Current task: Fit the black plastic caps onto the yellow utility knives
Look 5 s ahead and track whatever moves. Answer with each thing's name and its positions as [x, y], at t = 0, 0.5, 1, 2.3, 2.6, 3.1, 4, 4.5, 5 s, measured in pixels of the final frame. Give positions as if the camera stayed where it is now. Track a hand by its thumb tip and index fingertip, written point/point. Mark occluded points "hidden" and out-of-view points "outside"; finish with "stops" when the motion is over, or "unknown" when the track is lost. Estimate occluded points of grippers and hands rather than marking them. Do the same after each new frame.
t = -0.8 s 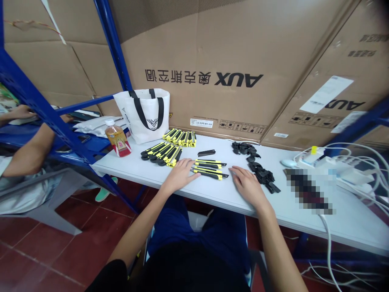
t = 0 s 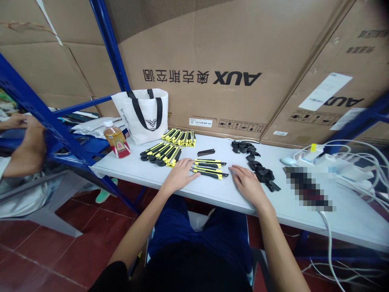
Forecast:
black plastic cap: hidden hidden hidden hidden hidden hidden [261, 175] [240, 169] [236, 171]
left hand: [199, 174]/[197, 162] [199, 174]/[197, 162] [199, 174]/[197, 162] [199, 174]/[197, 162] [199, 174]/[197, 162] [199, 174]/[197, 163] [197, 167]/[199, 161] [206, 164]/[210, 162] [208, 164]/[213, 162]
right hand: [235, 175]/[229, 169] [235, 175]/[229, 169] [235, 175]/[229, 169] [235, 175]/[228, 169] [235, 175]/[229, 169] [235, 174]/[230, 169] [255, 176]/[259, 174] [238, 172]/[240, 168] [236, 173]/[236, 171]

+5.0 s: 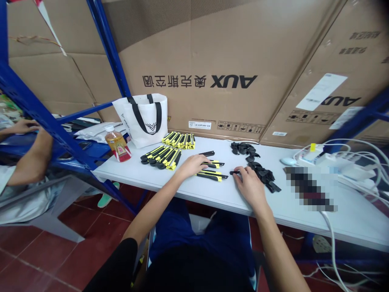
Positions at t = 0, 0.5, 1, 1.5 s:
left hand: [208, 166]/[212, 164] [201, 173]/[207, 169] stops

